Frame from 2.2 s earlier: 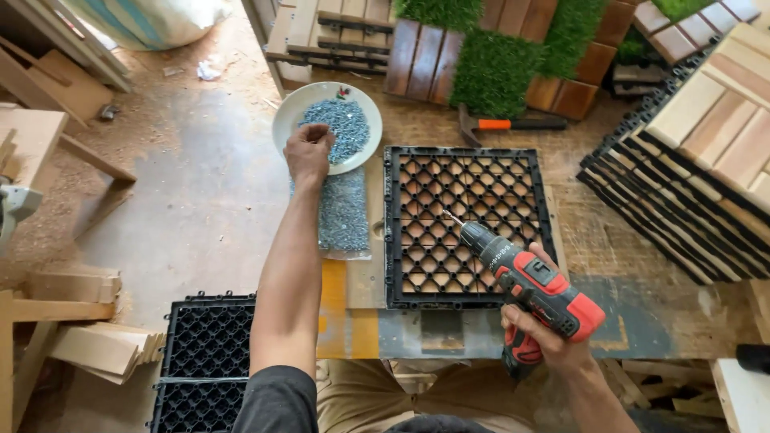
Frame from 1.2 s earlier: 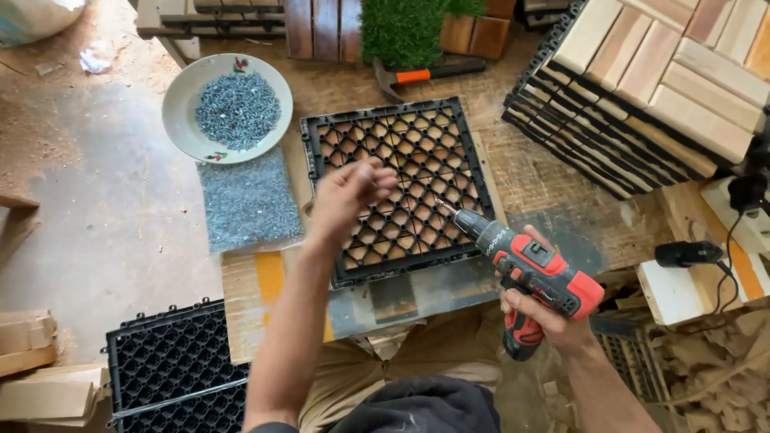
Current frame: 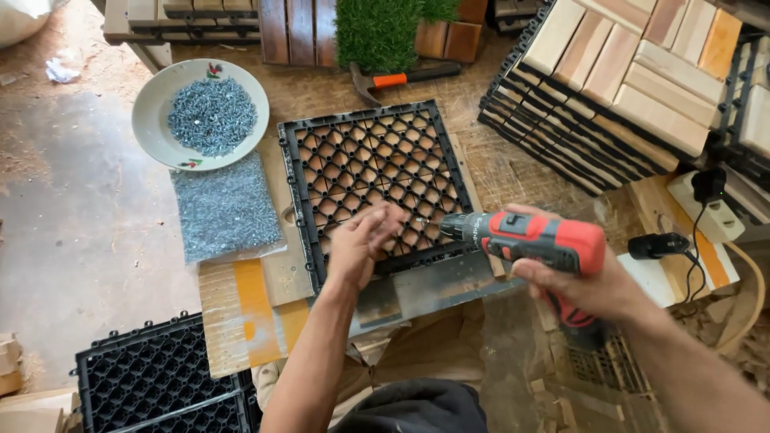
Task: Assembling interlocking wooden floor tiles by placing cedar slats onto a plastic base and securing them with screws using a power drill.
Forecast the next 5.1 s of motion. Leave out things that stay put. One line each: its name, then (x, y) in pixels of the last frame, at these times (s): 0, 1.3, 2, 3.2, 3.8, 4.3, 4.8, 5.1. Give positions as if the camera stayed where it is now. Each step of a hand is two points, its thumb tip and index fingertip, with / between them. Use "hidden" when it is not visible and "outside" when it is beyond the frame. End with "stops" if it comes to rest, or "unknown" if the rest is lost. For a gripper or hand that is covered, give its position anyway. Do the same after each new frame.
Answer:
red and black cordless drill: (539, 244) (453, 232) (528, 234) (531, 209) (503, 196) (485, 211) (575, 245) (577, 254)
left hand: (380, 214)/(385, 207) (383, 212)/(384, 207) (380, 193)/(391, 199) (366, 206)/(371, 196) (370, 203)/(383, 202) (380, 210)/(382, 200) (417, 199)/(424, 198) (432, 198)/(441, 200)
right hand: (518, 271)/(513, 208) (437, 274)/(416, 220) (489, 266)/(481, 203) (502, 242)/(491, 205) (473, 239)/(473, 202) (471, 247)/(455, 203) (535, 267)/(540, 239) (536, 287)/(545, 222)

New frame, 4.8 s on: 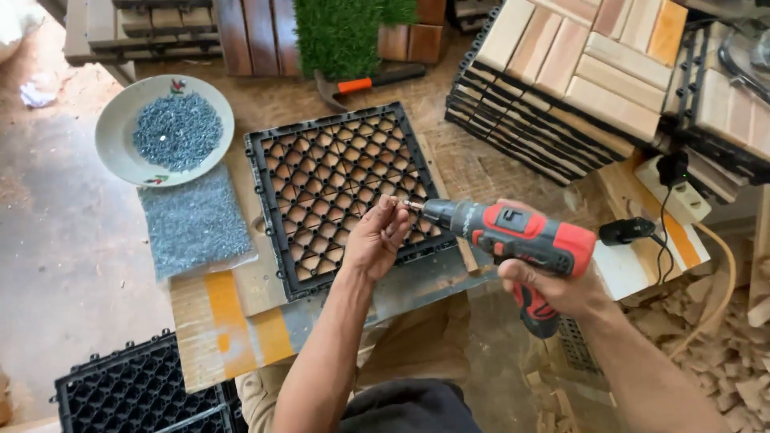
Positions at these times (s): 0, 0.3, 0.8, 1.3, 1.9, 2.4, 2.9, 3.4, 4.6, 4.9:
red and black cordless drill: (525, 237) (531, 246) (541, 217) (499, 192) (475, 198) (479, 205) (518, 200) (508, 187) (484, 137) (464, 130)
left hand: (387, 201)/(395, 200) (401, 199)/(411, 201) (380, 204)/(372, 195) (376, 213)/(372, 207) (375, 217)/(373, 211) (378, 303)/(376, 284) (390, 274)/(383, 263) (383, 174)/(389, 176) (412, 202)/(372, 156) (413, 204)/(373, 159)
right hand: (488, 261)/(493, 233) (494, 280)/(500, 217) (516, 251)/(512, 229) (472, 228)/(479, 206) (466, 235)/(447, 190) (470, 249)/(448, 195) (499, 240)/(482, 185) (480, 222)/(473, 158) (462, 168)/(462, 158) (437, 168)/(457, 168)

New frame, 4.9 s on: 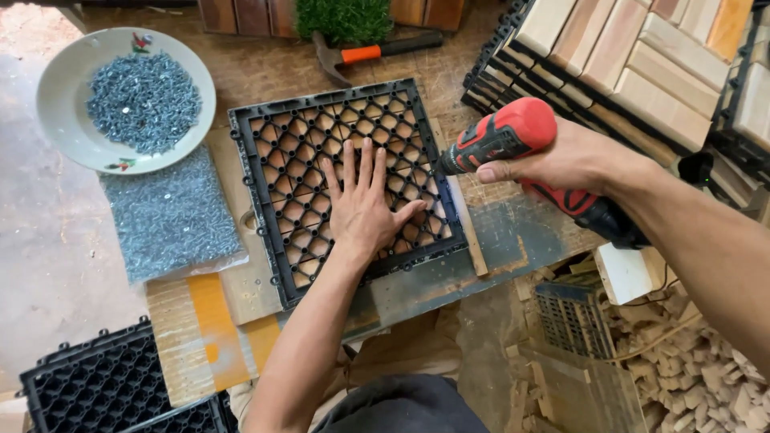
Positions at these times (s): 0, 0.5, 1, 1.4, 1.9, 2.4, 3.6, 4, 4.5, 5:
red and black cordless drill: (507, 138) (483, 143) (481, 143) (481, 137) (415, 142) (434, 174) (528, 230) (548, 230) (549, 238) (533, 221)
left hand: (427, 205)/(383, 150) (424, 205)/(382, 151) (245, 127)/(231, 118) (180, 129)/(157, 113) (166, 128)/(149, 107) (124, 110)/(133, 104) (365, 128)/(377, 135) (399, 139)/(414, 145) (408, 153)/(419, 162) (373, 187)/(387, 161)
right hand: (471, 183)/(491, 181) (452, 183)/(471, 167) (466, 186)/(468, 162) (474, 184)/(473, 166) (402, 198)/(377, 127) (408, 213)/(397, 149) (495, 249)/(486, 249) (512, 243)/(501, 234) (506, 264)/(529, 194) (540, 233)/(496, 233)

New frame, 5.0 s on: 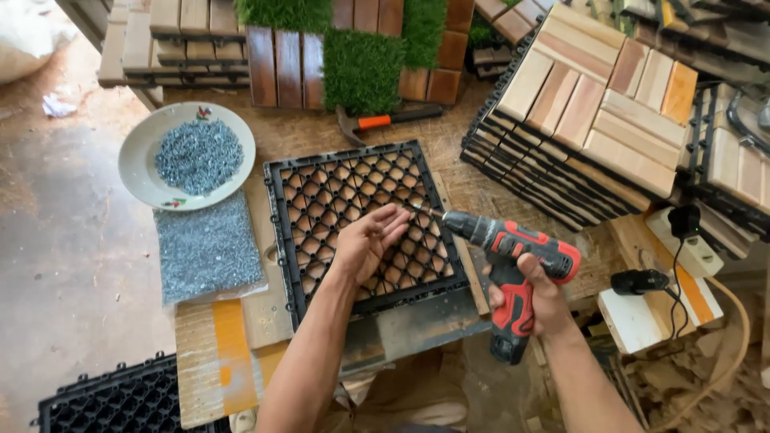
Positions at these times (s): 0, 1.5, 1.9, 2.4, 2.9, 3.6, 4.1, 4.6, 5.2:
red and black cordless drill: (521, 255) (521, 284) (517, 283) (510, 282) (520, 281) (508, 172) (474, 152) (459, 157) (502, 151)
left hand: (382, 227)/(395, 207) (403, 239)/(409, 200) (408, 236)/(411, 210) (401, 227)/(405, 218) (407, 236)/(410, 227) (426, 240)/(382, 197) (428, 241)/(381, 196) (425, 242)/(380, 200) (224, 180)/(207, 163)
right hand: (527, 265)/(490, 267) (502, 300)/(490, 288) (497, 295)/(483, 284) (490, 303)/(477, 293) (494, 309)/(497, 317) (482, 197)/(493, 182) (447, 183)/(462, 175) (435, 188)/(464, 176) (485, 186)/(474, 149)

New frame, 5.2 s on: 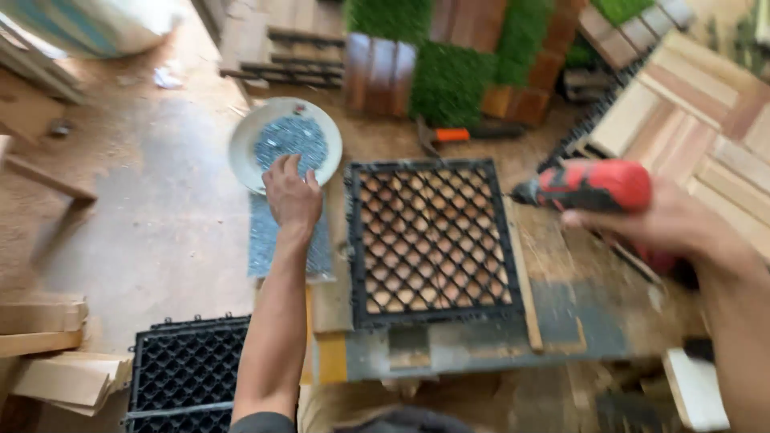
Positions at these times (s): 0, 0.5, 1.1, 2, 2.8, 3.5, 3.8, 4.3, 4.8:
red and black cordless drill: (592, 190) (541, 228) (495, 236) (581, 291) (615, 199) (555, 161) (552, 151) (523, 159) (578, 230)
handful of small screws: hidden hidden hidden (457, 225) (440, 218) (422, 202) (426, 205) (431, 207) (436, 210)
left hand: (310, 173)/(298, 155) (294, 142)/(296, 141) (283, 141)/(286, 142) (471, 202)/(471, 195) (435, 190)/(449, 192) (419, 192)/(432, 179) (434, 181)/(440, 175) (438, 185)/(437, 176) (448, 180)/(453, 184)
right hand: (568, 222)/(561, 182) (512, 247)/(519, 249) (460, 247)/(463, 253) (541, 294)/(547, 290) (595, 185)/(586, 208) (526, 176)/(538, 170) (519, 178)/(533, 174) (502, 189)/(523, 181) (535, 244)/(542, 258)

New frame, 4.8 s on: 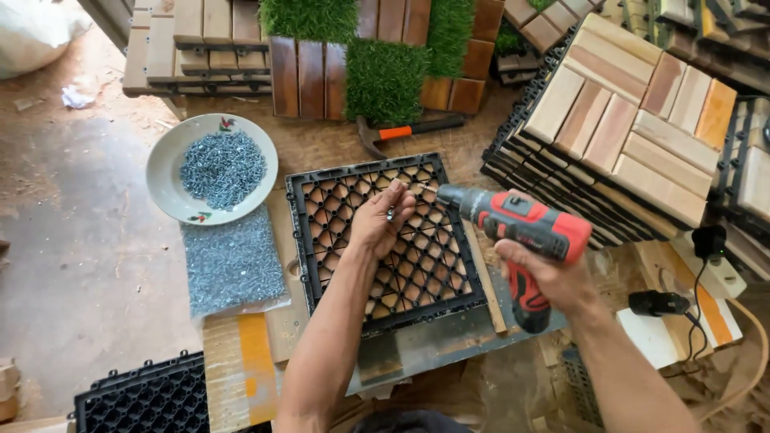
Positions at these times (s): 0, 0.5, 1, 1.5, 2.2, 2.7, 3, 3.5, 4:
red and black cordless drill: (526, 226) (519, 249) (508, 165) (478, 129) (479, 131) (475, 128) (457, 114) (446, 123) (474, 137)
handful of small screws: (391, 214) (410, 223) (385, 214) (386, 212) (384, 211) (386, 212) (386, 208) (384, 209) hidden
left hand: (399, 183)/(405, 186) (414, 192)/(424, 200) (388, 202)/(395, 184) (389, 196)/(392, 180) (386, 197)/(394, 185) (387, 196)/(394, 184) (387, 194)/(396, 183) (387, 193)/(396, 182) (342, 164)/(341, 162)
right hand: (488, 244)/(496, 257) (490, 275)/(507, 212) (473, 178)/(485, 176) (450, 156)/(462, 143) (450, 152)/(464, 147) (449, 157)/(462, 149) (435, 148)/(448, 140) (429, 158)/(441, 147) (449, 158)/(456, 137)

